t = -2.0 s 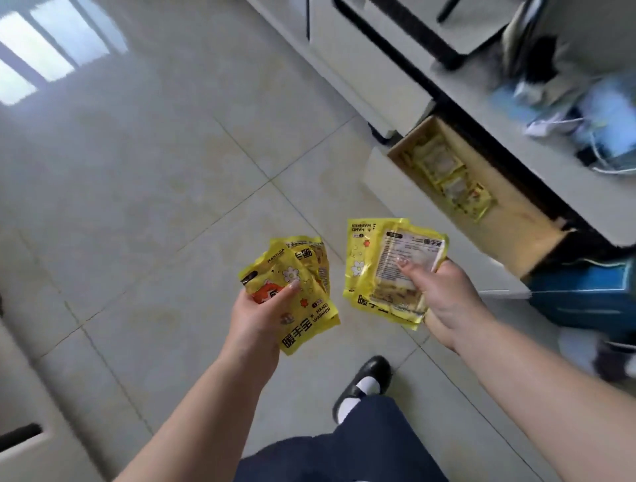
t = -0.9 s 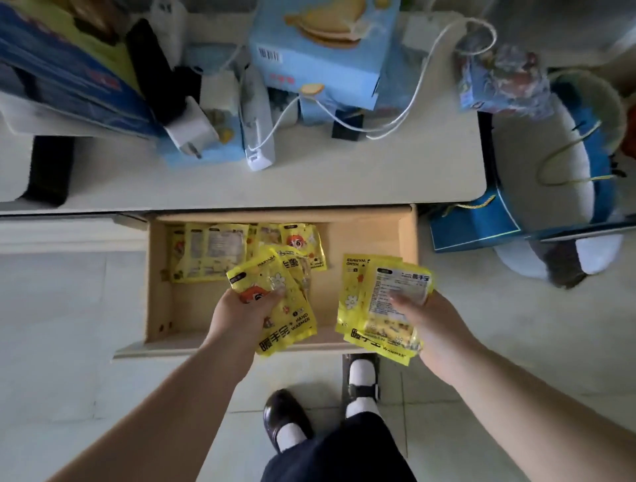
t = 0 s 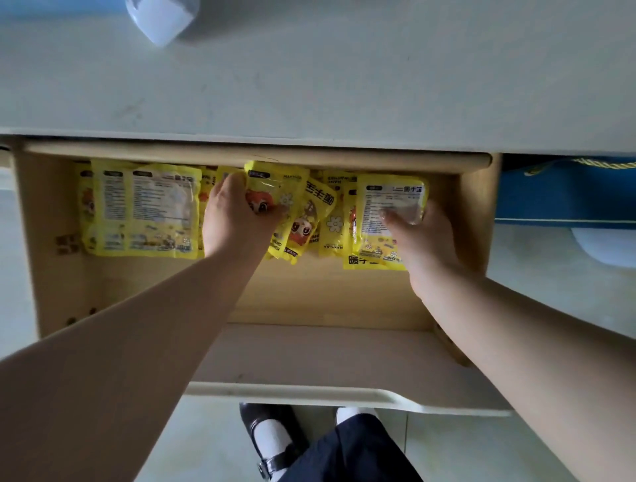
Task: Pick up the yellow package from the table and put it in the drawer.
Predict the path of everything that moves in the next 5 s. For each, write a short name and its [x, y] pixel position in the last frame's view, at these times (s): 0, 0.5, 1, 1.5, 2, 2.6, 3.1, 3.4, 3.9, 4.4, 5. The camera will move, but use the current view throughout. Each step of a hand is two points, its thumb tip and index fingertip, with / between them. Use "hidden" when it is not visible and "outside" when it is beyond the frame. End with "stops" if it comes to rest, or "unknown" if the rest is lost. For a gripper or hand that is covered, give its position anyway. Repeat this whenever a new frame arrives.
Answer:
bunch of yellow hand warmer packets: [276, 209] [260, 206] [246, 211] [245, 209] [245, 209] [245, 209] hidden hidden hidden hidden hidden
bunch of yellow hand warmer packets: [386, 221] [402, 221] [419, 224] [419, 224] [419, 224] hidden hidden hidden hidden hidden hidden
left hand: [283, 203]/[253, 188] [293, 254]/[285, 191] [310, 243]/[341, 204] [300, 263]/[325, 207] [299, 321]/[277, 279] unknown
right hand: [378, 205]/[392, 202] [402, 214]/[443, 184] [363, 280]/[361, 263] [375, 266]/[371, 248] [382, 275]/[373, 244] unknown

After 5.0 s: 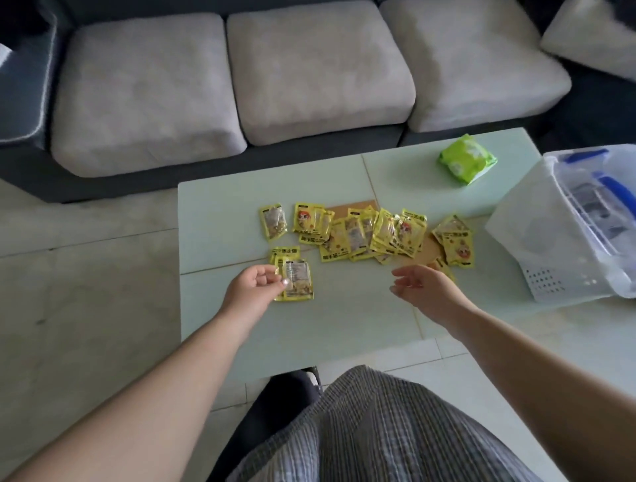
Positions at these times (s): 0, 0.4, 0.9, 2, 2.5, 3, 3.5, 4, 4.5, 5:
bunch of yellow hand warmer packets: [293, 275] [293, 275] [293, 275] [293, 273] [292, 275] [286, 267] [283, 265] [278, 266] [261, 267] [262, 266]
bunch of yellow hand warmer packets: [441, 268] [441, 268] [441, 268] [348, 260] [338, 269] [331, 260] [310, 212] [305, 217] [299, 224] [305, 214]
left hand: [286, 278]/[279, 268] [311, 267]/[306, 259] [360, 269]/[357, 262] [303, 273]/[276, 263] [295, 271]/[289, 274] [287, 260]/[281, 262] [276, 257]/[274, 257] [272, 260]/[268, 258] [256, 259]/[252, 261] [256, 258]/[252, 260]
right hand: [389, 288]/[391, 274] [397, 272]/[398, 263] [434, 274]/[420, 254] [343, 249]/[351, 246] [334, 263]/[336, 264] [327, 254]/[329, 257] [308, 209]/[313, 218] [306, 216]/[312, 210] [297, 219]/[306, 215] [301, 208]/[307, 205]

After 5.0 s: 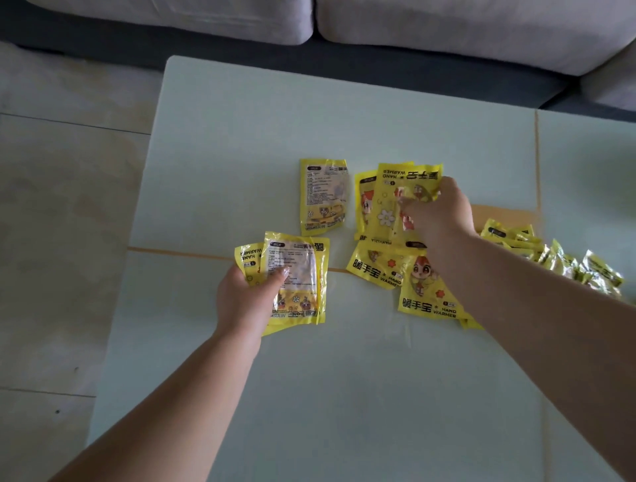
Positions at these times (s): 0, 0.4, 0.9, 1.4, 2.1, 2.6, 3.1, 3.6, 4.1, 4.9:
bunch of yellow hand warmer packets: [288, 280] [286, 282] [284, 285] [283, 288] [465, 340] outside outside outside hidden outside
bunch of yellow hand warmer packets: [402, 205] [336, 199] [319, 205] [318, 212] [587, 355] outside outside hidden hidden outside
left hand: [282, 265]/[273, 267] [283, 265]/[273, 264] [281, 264]/[272, 265] [277, 266]/[271, 266] [450, 307]/[425, 290] outside outside outside outside outside
right hand: [401, 192]/[415, 188] [338, 184]/[346, 190] [323, 201]/[343, 192] [314, 201]/[350, 180] [548, 328]/[537, 316] outside outside outside outside outside

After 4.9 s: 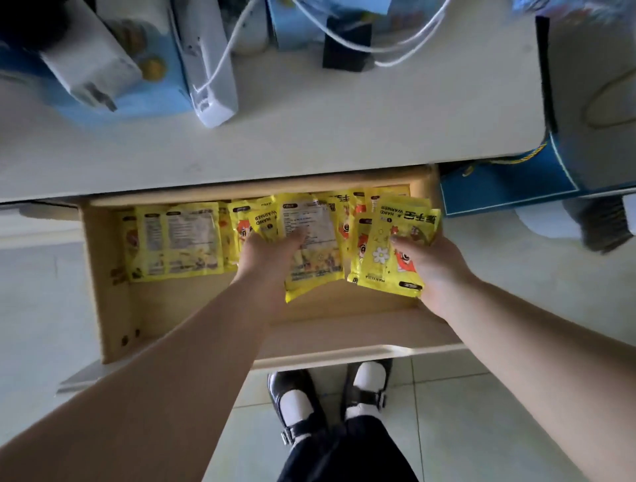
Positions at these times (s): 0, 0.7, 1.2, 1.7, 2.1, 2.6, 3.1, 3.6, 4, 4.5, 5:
bunch of yellow hand warmer packets: [307, 242] [317, 220] [312, 223] [312, 223] [312, 223] [312, 223] [312, 223] hidden hidden hidden hidden
bunch of yellow hand warmer packets: [395, 245] [372, 217] [370, 221] [370, 221] [370, 221] [370, 221] [370, 221] hidden hidden hidden hidden
left hand: [305, 221]/[285, 232] [322, 215]/[275, 214] [302, 264]/[312, 283] [300, 274]/[295, 271] unknown
right hand: [386, 234]/[394, 222] [362, 206]/[409, 191] [366, 259]/[358, 257] [350, 264]/[347, 260] [318, 252]/[314, 251] [285, 256]/[294, 239] unknown

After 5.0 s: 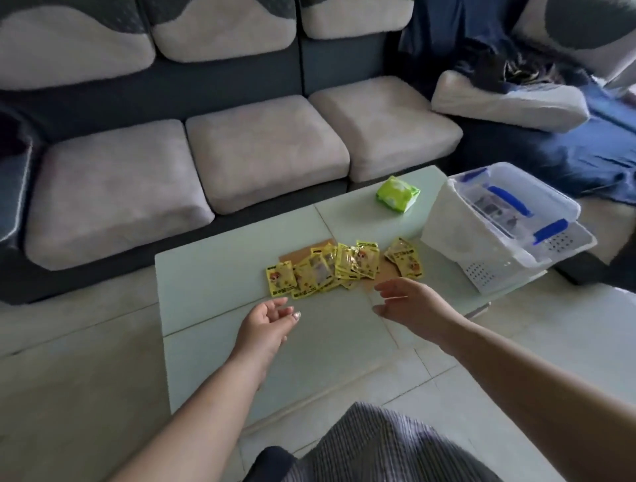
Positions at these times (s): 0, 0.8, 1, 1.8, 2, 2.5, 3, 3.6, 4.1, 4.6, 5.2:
bunch of yellow hand warmer packets: [281, 278] [281, 278] [281, 278] [278, 276] [296, 283] [297, 286] [298, 274] [324, 272] [325, 269] [315, 274] [360, 298]
bunch of yellow hand warmer packets: [318, 269] [318, 269] [318, 269] [326, 267] [328, 274] [325, 278] [337, 273] [354, 259] [352, 263] [362, 267] [411, 311]
left hand: [294, 312]/[287, 298] [280, 268]/[274, 265] [284, 267]/[276, 266] [282, 273]/[278, 278] [296, 282]/[293, 286] [297, 283]/[291, 286] [300, 271]/[297, 272] [324, 266]/[320, 271] [325, 264]/[323, 268] [315, 270]/[312, 268] [361, 293]/[360, 291]
right hand: [371, 309]/[372, 289] [323, 257]/[329, 249] [320, 260]/[324, 247] [328, 265]/[331, 266] [327, 272]/[335, 271] [324, 275]/[330, 266] [337, 272]/[337, 266] [354, 255]/[353, 257] [350, 258]/[354, 260] [362, 265]/[362, 260] [415, 307]/[411, 302]

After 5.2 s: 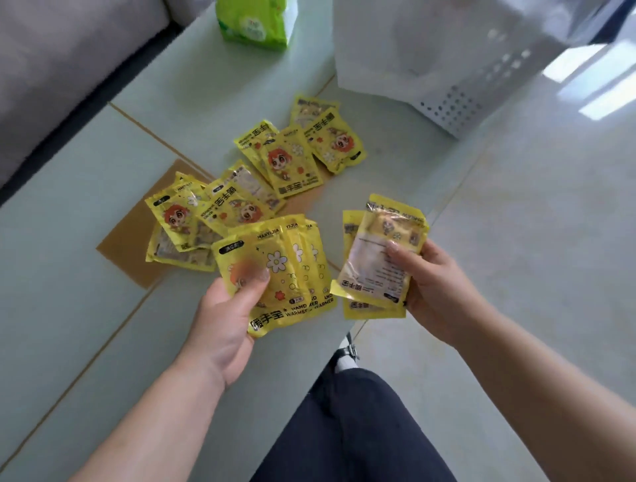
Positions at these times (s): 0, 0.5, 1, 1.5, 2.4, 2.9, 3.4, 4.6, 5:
bunch of yellow hand warmer packets: [273, 275] [505, 397] outside outside outside outside outside outside outside
bunch of yellow hand warmer packets: [382, 257] outside outside outside outside outside outside outside outside
left hand: [268, 273]/[268, 256] [523, 403]/[514, 381] outside outside outside outside outside outside outside
right hand: [389, 251]/[375, 236] outside outside outside outside outside outside outside outside

